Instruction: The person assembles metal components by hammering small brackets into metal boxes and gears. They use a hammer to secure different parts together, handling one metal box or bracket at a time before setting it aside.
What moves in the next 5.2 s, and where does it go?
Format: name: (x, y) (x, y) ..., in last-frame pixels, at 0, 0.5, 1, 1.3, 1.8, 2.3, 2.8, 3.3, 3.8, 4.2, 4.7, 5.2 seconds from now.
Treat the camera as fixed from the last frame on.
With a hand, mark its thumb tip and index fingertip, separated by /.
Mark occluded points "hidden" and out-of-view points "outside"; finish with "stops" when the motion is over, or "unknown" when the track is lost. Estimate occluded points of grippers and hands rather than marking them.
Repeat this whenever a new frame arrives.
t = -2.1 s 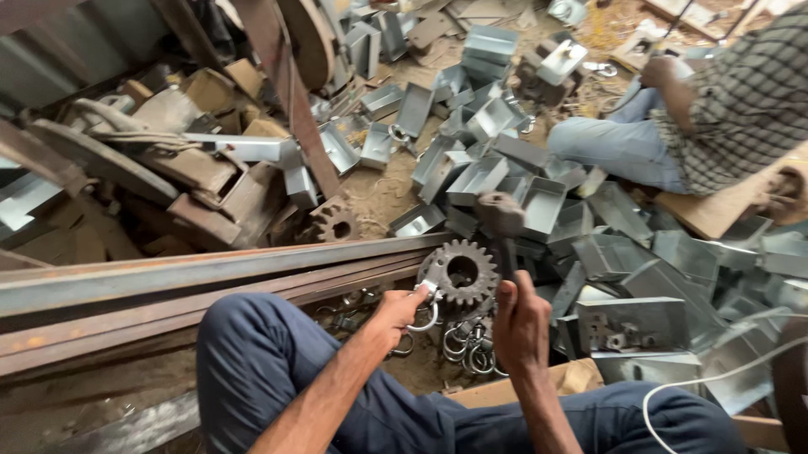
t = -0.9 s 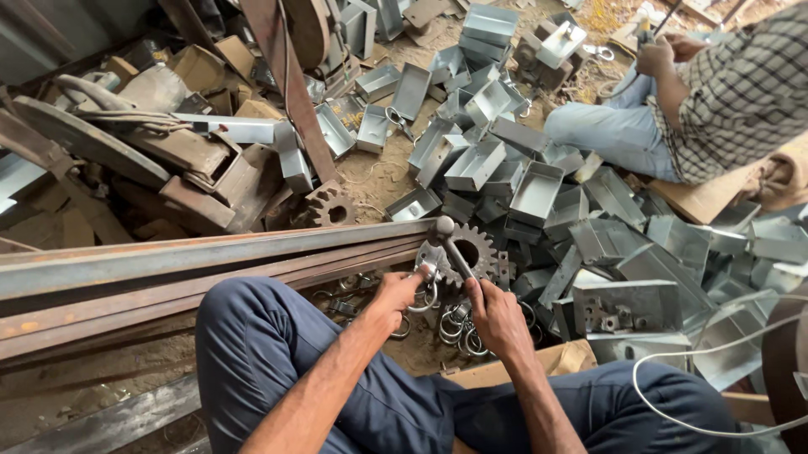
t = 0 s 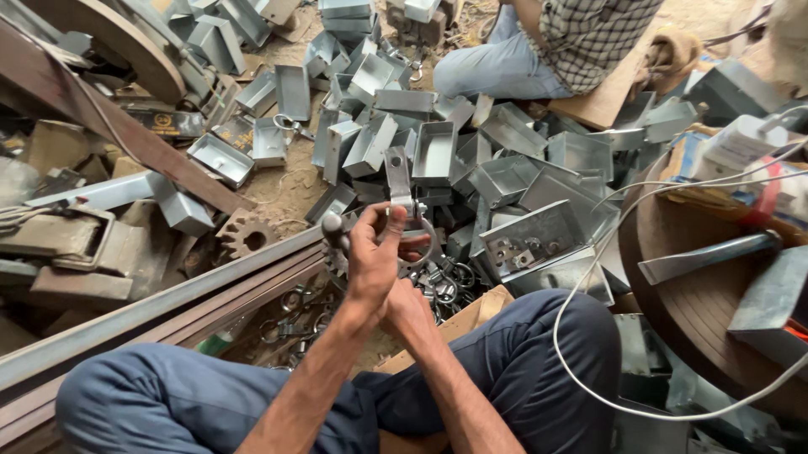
hammer: (343, 245) (366, 257) (360, 257) (361, 252) (361, 251) (360, 253) (359, 251) (361, 255) (400, 211) (429, 211) (365, 251) (375, 253)
metal bracket with ring: (405, 214) (265, 312) hidden hidden hidden hidden hidden hidden hidden hidden hidden hidden
metal bracket with ring: hidden hidden hidden hidden hidden hidden hidden (434, 277) (407, 298) (335, 275) stops
left hand: (399, 212)/(403, 209) (239, 305)/(209, 269) (408, 324)/(407, 322) (413, 292)/(423, 299) (375, 278)/(398, 283) (376, 273)/(399, 282) (376, 282)/(401, 288) (391, 288)/(421, 300) (396, 308)/(391, 322) (351, 338)/(340, 332) (347, 333)/(329, 325) (340, 324)/(314, 275)
right hand: (366, 296)/(369, 283) (381, 273)/(404, 283) (380, 281)/(399, 281) (377, 275)/(394, 279) (375, 273)/(388, 282) (373, 274)/(386, 285) (373, 275)/(387, 284) (377, 278)/(391, 289) (425, 232)/(415, 262) (437, 236)/(428, 260) (377, 275)/(399, 281) (383, 279)/(402, 283)

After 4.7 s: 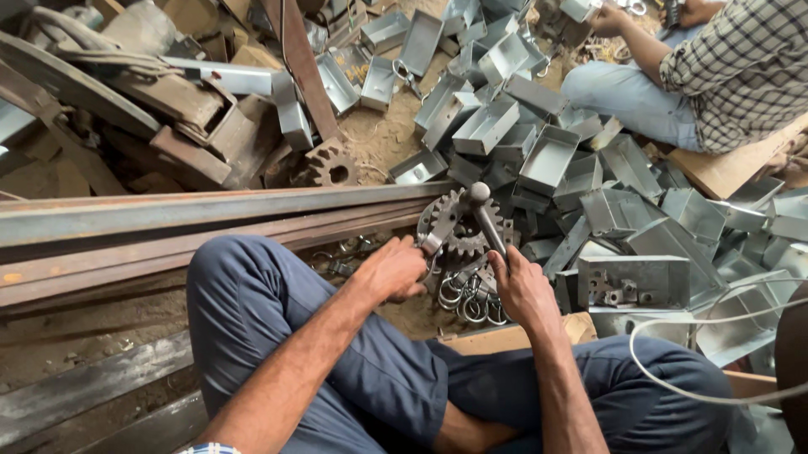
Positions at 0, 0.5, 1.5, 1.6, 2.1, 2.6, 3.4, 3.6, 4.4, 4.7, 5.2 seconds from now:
hammer: (487, 224) (492, 230) (491, 225) (497, 219) (514, 219) (539, 201) (578, 198) (541, 205) (520, 226) (508, 229) (509, 223)
metal bracket with ring: (436, 237) (436, 236) (438, 238) (439, 238) (445, 236) (444, 236) (445, 243) (438, 238) (452, 251) (448, 250) (445, 244)
left hand: (423, 292)/(408, 278) (421, 282)/(416, 226) (423, 287)/(410, 228) (426, 284)/(409, 233) (429, 283)/(413, 246) (431, 285)/(411, 233) (432, 250)/(427, 250) (438, 269)/(413, 229) (447, 281)/(426, 254) (446, 279)/(423, 253) (440, 276)/(419, 255)
right hand: (495, 252)/(505, 265) (494, 258)/(503, 268) (494, 249)/(508, 261) (506, 244)/(511, 262) (517, 243)/(530, 246) (537, 228)/(542, 237) (564, 225)/(551, 233) (536, 223)/(541, 242) (519, 251)/(534, 255) (514, 250)/(530, 259) (516, 247)/(525, 263)

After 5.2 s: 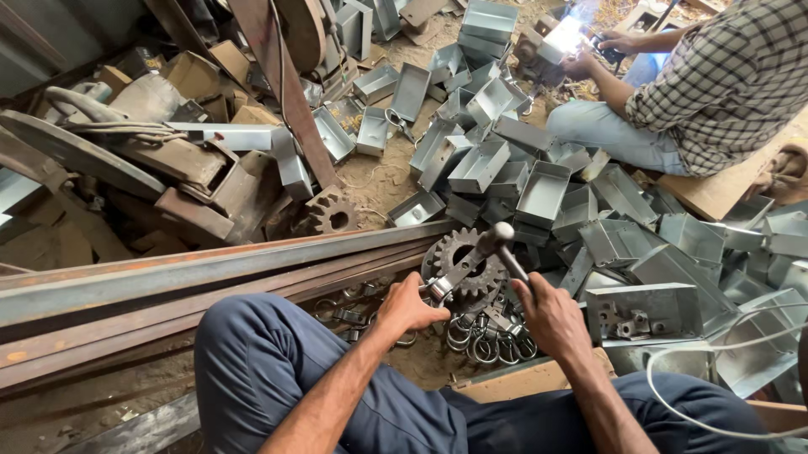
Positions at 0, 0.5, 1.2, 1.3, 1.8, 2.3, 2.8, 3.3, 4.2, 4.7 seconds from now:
hammer: (509, 259) (499, 270) (559, 251) (521, 245) (555, 245) (512, 248) (508, 253) (500, 254) (539, 241) (491, 264)
left hand: (444, 314)/(422, 293) (446, 309)/(417, 276) (445, 296)/(425, 273) (446, 295)/(425, 271) (444, 295)/(421, 270) (446, 292)/(423, 264) (444, 294)/(420, 266) (447, 291)/(424, 263) (443, 309)/(424, 276) (441, 311)/(411, 260)
right hand: (517, 282)/(527, 297) (506, 293)/(518, 288) (549, 267)/(557, 271) (522, 275)/(537, 277) (546, 262)/(550, 264) (517, 273)/(524, 286) (510, 274)/(523, 286) (504, 280)/(520, 282) (528, 261)/(537, 270) (494, 285)/(511, 292)

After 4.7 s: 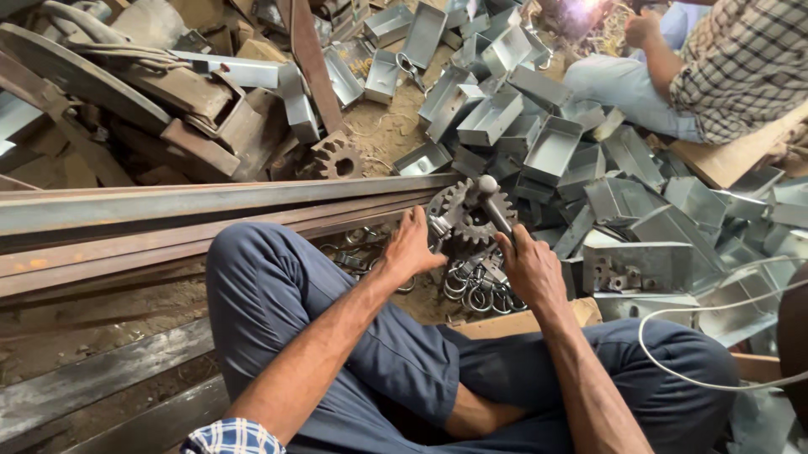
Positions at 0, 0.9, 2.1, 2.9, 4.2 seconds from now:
hammer: (496, 214) (500, 223) (547, 198) (531, 206) (530, 203)
left hand: (443, 260)/(415, 209) (439, 248)/(416, 215) (438, 257)/(422, 224) (442, 265)/(426, 233) (437, 240)/(426, 230)
right hand: (498, 235)/(514, 242) (504, 243)/(520, 248) (532, 212)/(540, 201) (522, 223)/(530, 228) (524, 222)/(530, 238)

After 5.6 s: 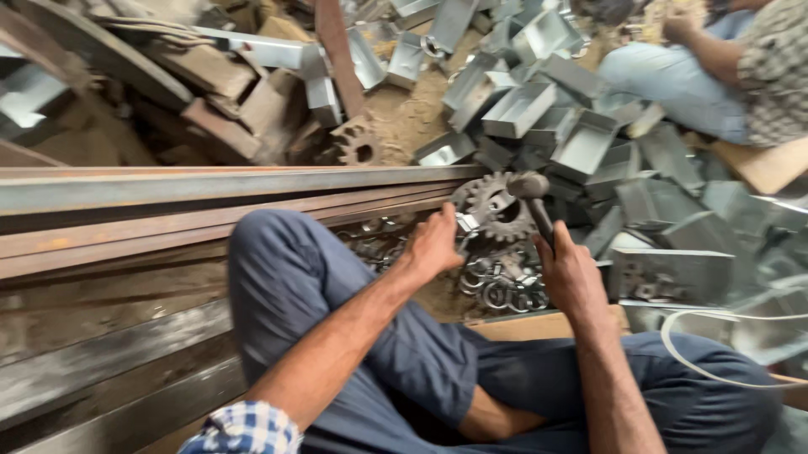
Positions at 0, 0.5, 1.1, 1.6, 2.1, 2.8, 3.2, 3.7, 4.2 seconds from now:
hammer: (539, 214) (558, 204) (528, 216) (567, 195) (536, 209) (538, 211) (550, 204) (532, 211) (524, 222)
left hand: (457, 261)/(442, 208) (462, 230)/(451, 211) (472, 256)/(451, 225) (463, 255)/(448, 222) (460, 250)/(444, 211) (471, 258)/(452, 241) (463, 265)/(438, 215) stops
right hand: (536, 236)/(553, 241) (553, 225)/(557, 243) (526, 236)/(536, 243) (560, 218)/(563, 230) (536, 231)/(542, 242) (536, 234)/(549, 242) (546, 228)/(557, 246) (534, 235)/(544, 254) (528, 243)/(545, 253)

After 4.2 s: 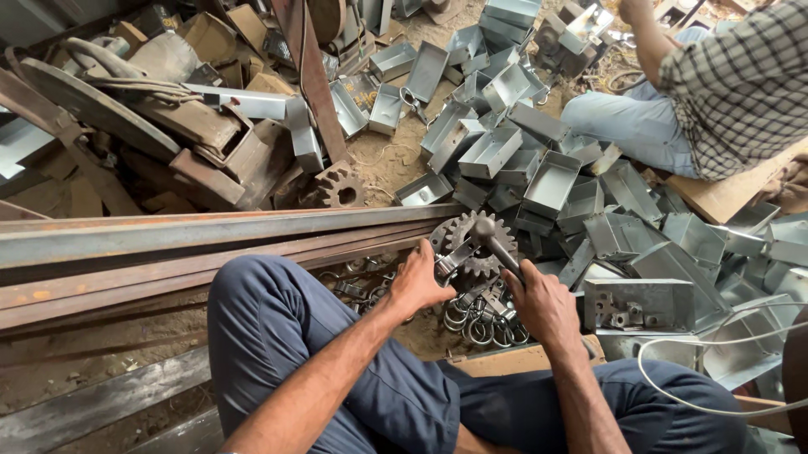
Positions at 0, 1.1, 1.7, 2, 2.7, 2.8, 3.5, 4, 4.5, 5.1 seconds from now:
hammer: (501, 253) (506, 250) (511, 258) (521, 242) (528, 242) (533, 237) (506, 249) (511, 250) (512, 263) (525, 274)
metal bracket with ring: (452, 260) (454, 258) (454, 262) (458, 259) (458, 259) (459, 252) (451, 256) (415, 234) (440, 220) (465, 222)
left hand: (450, 294)/(423, 248) (453, 286)/(430, 266) (452, 293)/(430, 254) (451, 293)/(432, 255) (446, 277)/(433, 251) (449, 266)/(441, 257) (447, 286)/(431, 261) (420, 260)/(402, 243) (433, 242)/(431, 233) (447, 249)/(447, 237)
right hand: (506, 273)/(523, 282) (508, 272)/(522, 278) (515, 272)/(528, 269) (522, 269)/(532, 285) (525, 267)/(533, 278) (529, 261)/(535, 275) (505, 272)/(519, 281) (512, 269)/(530, 273) (526, 270)/(547, 278) (585, 353)/(586, 337)

